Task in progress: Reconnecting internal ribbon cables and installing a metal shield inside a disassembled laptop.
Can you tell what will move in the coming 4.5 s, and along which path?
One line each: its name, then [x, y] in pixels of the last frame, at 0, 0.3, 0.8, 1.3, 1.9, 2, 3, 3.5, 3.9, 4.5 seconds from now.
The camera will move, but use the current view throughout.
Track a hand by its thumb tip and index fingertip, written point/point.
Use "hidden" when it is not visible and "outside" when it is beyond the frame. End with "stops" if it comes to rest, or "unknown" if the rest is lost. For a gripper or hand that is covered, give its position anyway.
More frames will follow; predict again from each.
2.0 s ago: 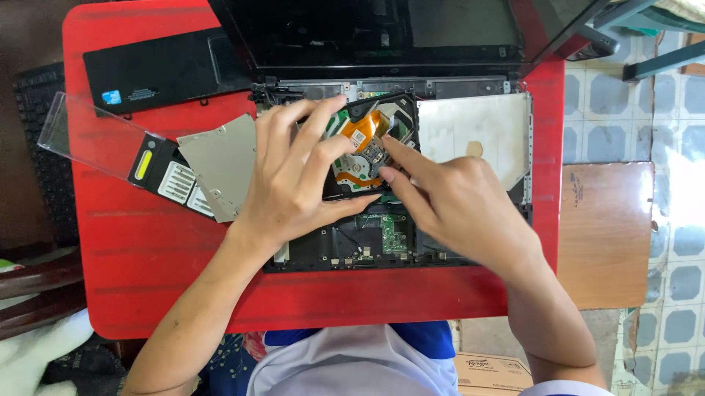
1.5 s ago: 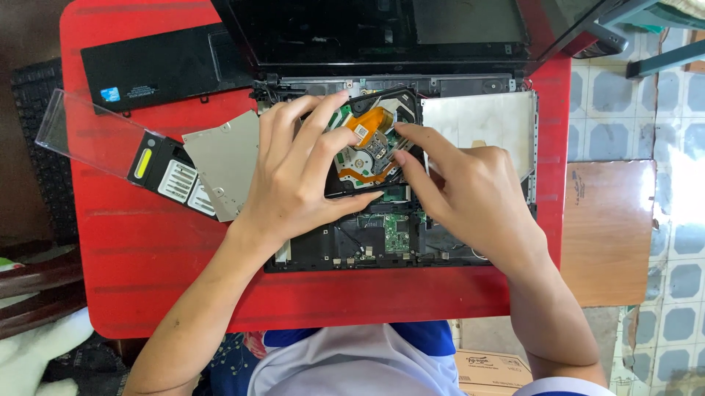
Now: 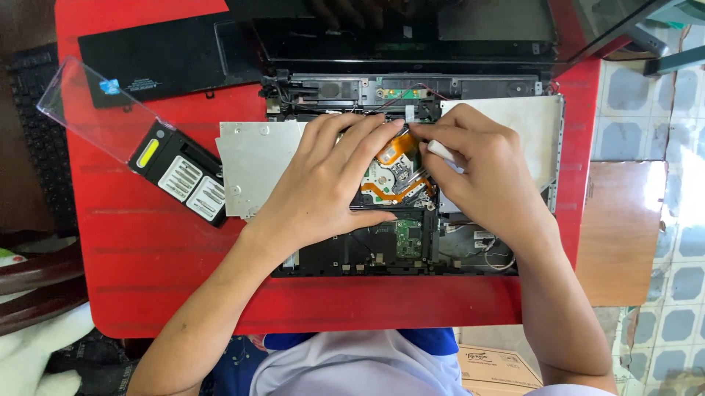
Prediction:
white precision screwdriver: [444, 155] [446, 156] [457, 153] [453, 160] [465, 141] [466, 138] [453, 128] [454, 125] [445, 130] [447, 130]
left hand: [387, 216]/[394, 123] [388, 217]/[395, 122] [389, 217]/[396, 121] [388, 217]/[395, 123] [386, 216]/[394, 121] [386, 217]/[396, 121] [383, 214]/[395, 118] [383, 213]/[395, 118] [383, 214]/[395, 118] [387, 210]/[394, 139]
right hand: [430, 153]/[415, 130] [431, 156]/[416, 134] [431, 161]/[415, 132] [429, 163]/[415, 133] [457, 147]/[441, 120] [456, 143]/[444, 121] [441, 123]/[446, 117] [443, 119]/[446, 114] [441, 130]/[441, 123] [438, 135]/[436, 124]

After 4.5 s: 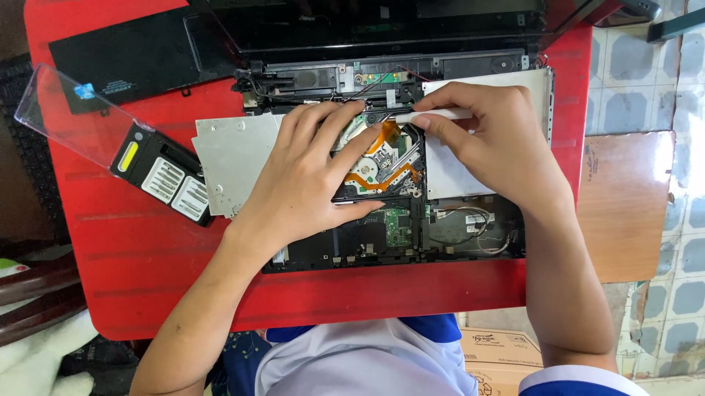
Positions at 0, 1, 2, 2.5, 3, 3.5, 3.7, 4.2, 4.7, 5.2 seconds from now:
white precision screwdriver: [430, 114] [454, 95] hidden hidden hidden hidden hidden [492, 114] [501, 100] [458, 121]
left hand: [375, 201]/[376, 127] [374, 201]/[375, 122] [362, 210]/[364, 116] [365, 212]/[365, 115] [364, 212]/[368, 117] [365, 209]/[364, 112] [369, 208]/[365, 110] [365, 173]/[365, 110] [373, 181]/[375, 153] [390, 208]/[392, 184]
right hand: [420, 120]/[418, 110] [440, 104]/[445, 89] [426, 138]/[429, 159] [401, 189]/[401, 154] [409, 178]/[412, 136] [392, 206]/[388, 166] [394, 203]/[390, 166] [464, 103]/[478, 120] [479, 87]/[463, 88] [429, 124]/[441, 123]

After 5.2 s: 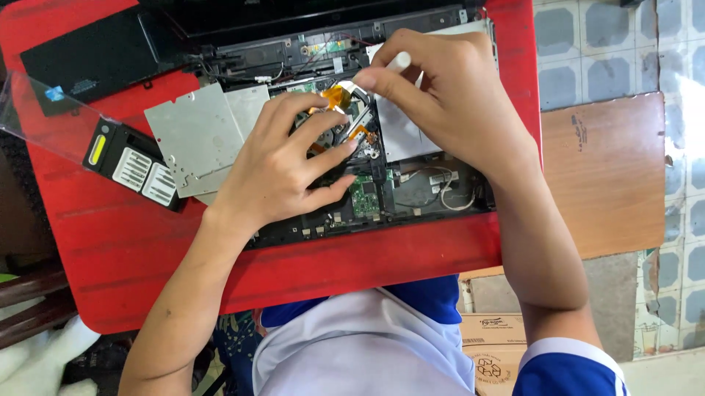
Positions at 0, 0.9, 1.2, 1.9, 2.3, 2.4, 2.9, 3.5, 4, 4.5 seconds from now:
white precision screwdriver: [392, 69] hidden hidden hidden hidden hidden hidden hidden [394, 138] hidden
left hand: [351, 174]/[348, 148] [363, 171]/[353, 138] [363, 168]/[349, 136] [360, 168]/[357, 141] [360, 171]/[358, 144] [360, 170]/[357, 144] [361, 168]/[358, 142] [361, 167]/[352, 152] [360, 168]/[351, 154] [359, 160]/[347, 154]
right hand: [364, 76]/[377, 74] [355, 90]/[387, 93] [362, 92]/[394, 98] [371, 110]/[367, 95] [376, 108]/[358, 75] [373, 113]/[350, 70] [375, 121]/[352, 89] [359, 118]/[366, 111] [369, 126]/[358, 112] [360, 126]/[352, 118]

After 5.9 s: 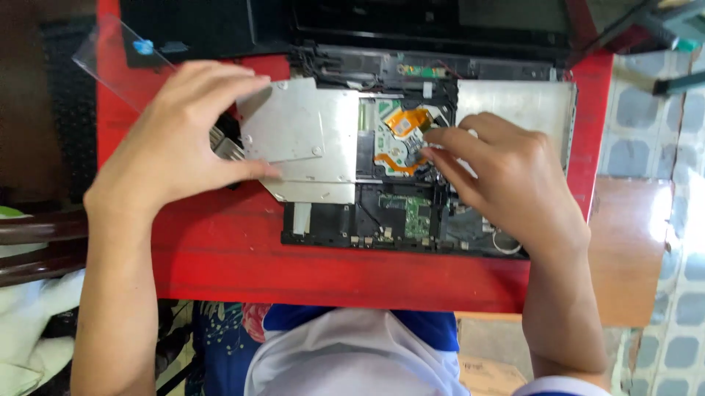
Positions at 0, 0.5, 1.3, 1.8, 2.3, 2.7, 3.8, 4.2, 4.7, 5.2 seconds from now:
small perforated metal shield: [280, 121] [281, 128] [255, 162] [426, 185] [442, 143] [424, 141] [411, 143] [415, 141] [411, 133] [408, 139]
white precision screwdriver: hidden [463, 134] [442, 120] [496, 89] [526, 105] [478, 102] [452, 111] [458, 112] [459, 102] [471, 103]
large flat silver drive casing: [325, 160] [325, 160] [325, 160] [325, 160] [325, 160] [325, 160] [325, 160] [296, 156] [281, 145] [268, 150]
left hand: [276, 170]/[270, 79] [267, 177]/[275, 94] [228, 136]/[214, 102] [438, 135]/[436, 69] [461, 106]/[460, 76] [391, 113]/[393, 92] [387, 133]/[391, 111] [382, 119]/[385, 117] [388, 174]/[384, 122] [385, 176]/[386, 126]
right hand: [434, 146]/[434, 136] [434, 143]/[438, 139] [437, 158]/[407, 134] [412, 209]/[454, 65] [409, 212]/[469, 69] [431, 178]/[442, 79] [443, 186]/[413, 136] [445, 187]/[416, 138] [440, 175]/[421, 131] [434, 156]/[428, 114]

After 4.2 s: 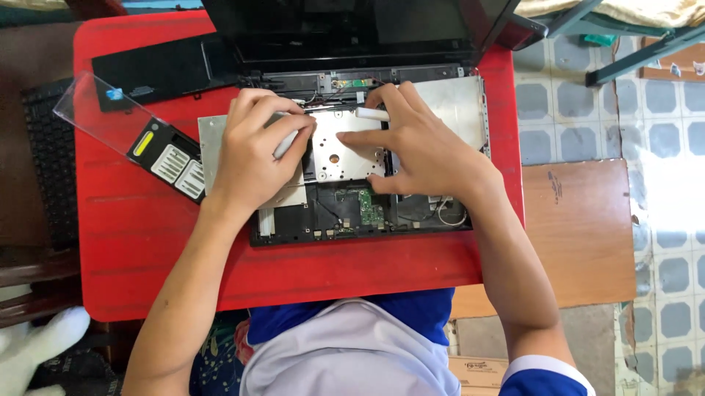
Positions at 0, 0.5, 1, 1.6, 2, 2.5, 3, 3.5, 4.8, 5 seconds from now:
left hand: [308, 127]/[309, 124] [326, 176]/[315, 131] [324, 177]/[317, 134] [325, 177]/[319, 125] [327, 174]/[326, 134] [326, 174]/[326, 140] [327, 179]/[319, 114] [331, 181]/[329, 119] [323, 175]/[321, 129] [323, 173]/[320, 126]
right hand: [376, 180]/[341, 140] [373, 172]/[347, 134] [362, 154]/[349, 119] [362, 142]/[348, 116] [365, 133]/[354, 112] [363, 134]/[356, 115] [363, 140]/[354, 117] [367, 131]/[365, 119] [357, 132]/[357, 122] [359, 131]/[357, 119]

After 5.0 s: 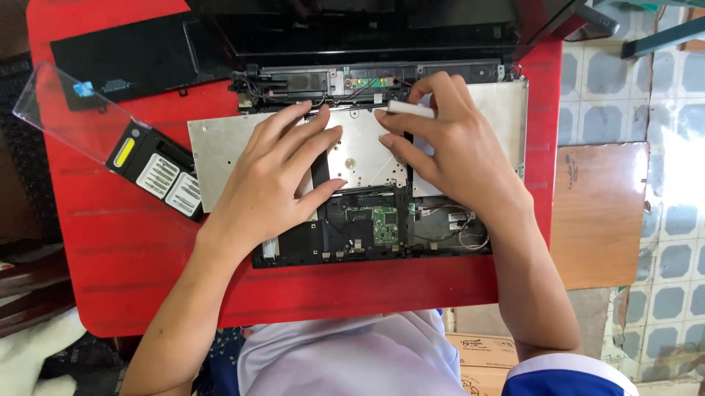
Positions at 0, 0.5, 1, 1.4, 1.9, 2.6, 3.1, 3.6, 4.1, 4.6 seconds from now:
white precision screwdriver: [411, 110] [406, 114] [410, 109] [413, 112] [412, 115] [405, 113] [461, 102] [447, 133] [427, 139] [421, 147]
left hand: [341, 179]/[340, 128] [343, 178]/[332, 132] [349, 191]/[337, 145] [352, 186]/[341, 131] [344, 176]/[337, 132] [351, 190]/[348, 158] [346, 185]/[357, 156] [346, 185]/[358, 154] [335, 188]/[368, 159] [340, 189]/[368, 159]
right hand: [385, 134]/[383, 118] [384, 140]/[379, 122] [388, 135]/[383, 122] [394, 131]/[385, 116] [391, 142]/[386, 120] [374, 169]/[382, 122] [437, 113]/[449, 96] [425, 120]/[419, 126] [406, 143]/[422, 135] [407, 146]/[412, 137]

